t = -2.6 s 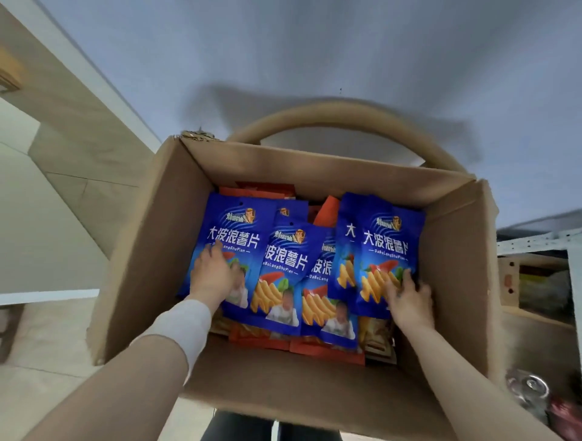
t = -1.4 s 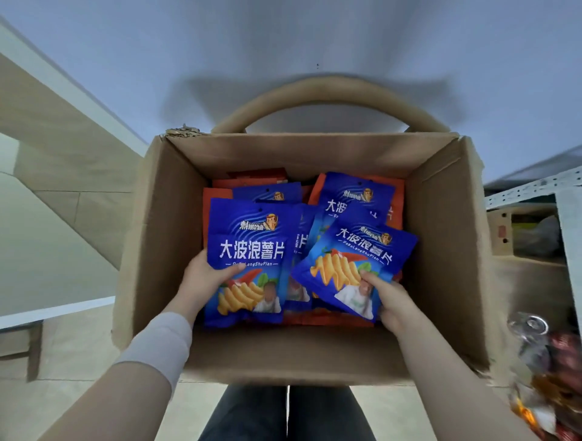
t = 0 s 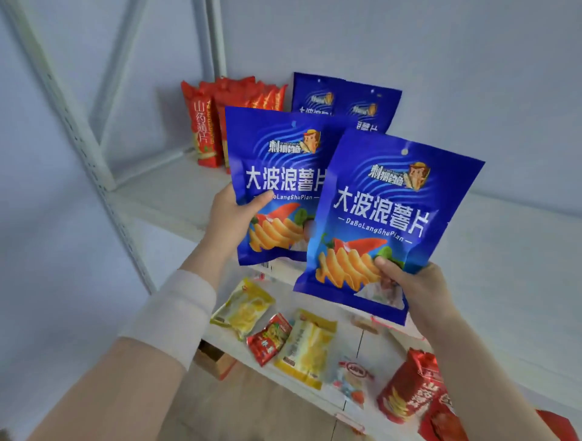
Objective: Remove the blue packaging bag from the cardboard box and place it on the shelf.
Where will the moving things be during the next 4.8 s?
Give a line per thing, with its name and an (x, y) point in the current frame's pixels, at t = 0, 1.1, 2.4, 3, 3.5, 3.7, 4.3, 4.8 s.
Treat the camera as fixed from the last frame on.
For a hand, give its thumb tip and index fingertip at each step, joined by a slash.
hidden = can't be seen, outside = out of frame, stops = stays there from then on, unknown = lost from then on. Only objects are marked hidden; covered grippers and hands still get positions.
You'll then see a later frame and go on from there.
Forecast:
blue chip bag: (280, 186) (313, 138) (317, 118) stops
blue chip bag: (382, 225) (348, 130) (352, 135) stops
left hand: (270, 193)/(262, 181) (306, 128)/(297, 119) (181, 233)/(183, 219) outside outside outside outside outside
right hand: (375, 258)/(380, 253) (349, 148)/(356, 148) (241, 234)/(242, 213) outside outside outside outside outside

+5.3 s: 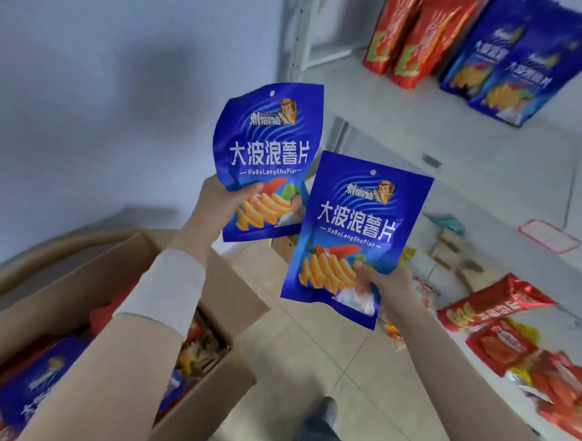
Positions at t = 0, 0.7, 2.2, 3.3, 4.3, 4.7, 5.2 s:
blue chip bag: (268, 164) (458, 87) (459, 87) hidden hidden hidden hidden
blue chip bag: (355, 236) (540, 142) (496, 114) hidden hidden hidden hidden
blue chip bag: (41, 382) (41, 382) (41, 382) (41, 382) (75, 388) (62, 403) (52, 307)
blue chip bag: (160, 373) (160, 373) (160, 373) (160, 373) (150, 361) (139, 365) (188, 293)
left hand: (262, 184)/(256, 171) (477, 79)/(483, 70) (478, 71)/(483, 54) (134, 312)/(128, 299) (58, 392)/(36, 411) (49, 402)/(43, 404) (25, 313)/(18, 312)
right hand: (349, 263)/(356, 256) (541, 144)/(542, 145) (524, 90)/(547, 90) (221, 296)/(218, 281) (148, 378)/(175, 349) (137, 382)/(146, 368) (182, 322)/(196, 313)

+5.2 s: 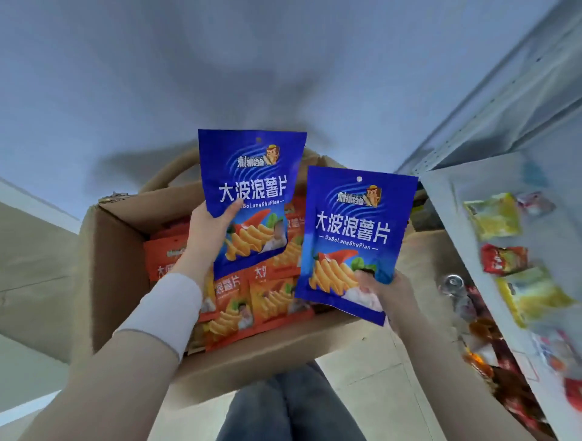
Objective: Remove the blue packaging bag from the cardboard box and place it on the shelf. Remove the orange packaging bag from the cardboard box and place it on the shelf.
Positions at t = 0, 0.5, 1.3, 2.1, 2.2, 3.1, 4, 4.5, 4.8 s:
blue chip bag: (250, 200) outside outside outside outside stops
blue chip bag: (355, 241) outside outside outside outside stops
orange chip bag: (164, 259) hidden hidden hidden hidden hidden (180, 272) (191, 275) (195, 274)
left hand: (241, 198)/(234, 194) outside outside outside outside (541, 155)/(539, 138) (196, 288)/(172, 279) (196, 280)/(171, 281) (194, 277)/(163, 281)
right hand: (353, 269)/(362, 266) outside outside outside outside outside (295, 264)/(310, 255) (286, 256)/(309, 246) (281, 253)/(296, 253)

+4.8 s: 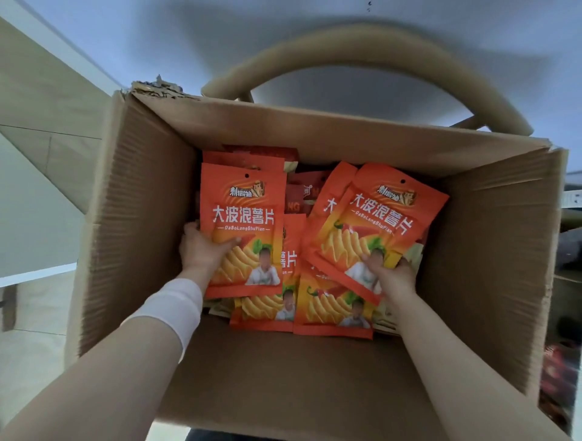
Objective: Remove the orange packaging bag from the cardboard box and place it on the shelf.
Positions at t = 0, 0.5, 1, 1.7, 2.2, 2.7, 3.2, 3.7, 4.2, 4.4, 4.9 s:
orange chip bag: (242, 230) (263, 251) hidden hidden hidden hidden hidden hidden hidden hidden hidden
orange chip bag: (376, 230) (410, 284) outside hidden hidden hidden hidden hidden hidden hidden hidden
left hand: (239, 237)/(201, 223) (265, 268)/(248, 238) unknown
right hand: (364, 252)/(380, 255) (409, 345)/(413, 327) outside unknown

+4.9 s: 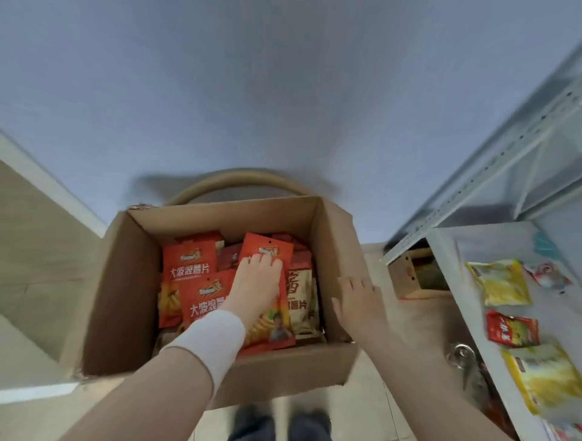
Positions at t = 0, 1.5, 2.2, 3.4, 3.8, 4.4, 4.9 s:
orange chip bag: (206, 300) (202, 282) outside outside outside outside outside
orange chip bag: (270, 320) (254, 282) outside outside outside outside outside
left hand: (274, 273)/(277, 260) (200, 281)/(195, 284) (561, 238)/(545, 218) outside outside outside outside
right hand: (336, 320)/(341, 301) (261, 303)/(268, 306) outside outside outside outside outside

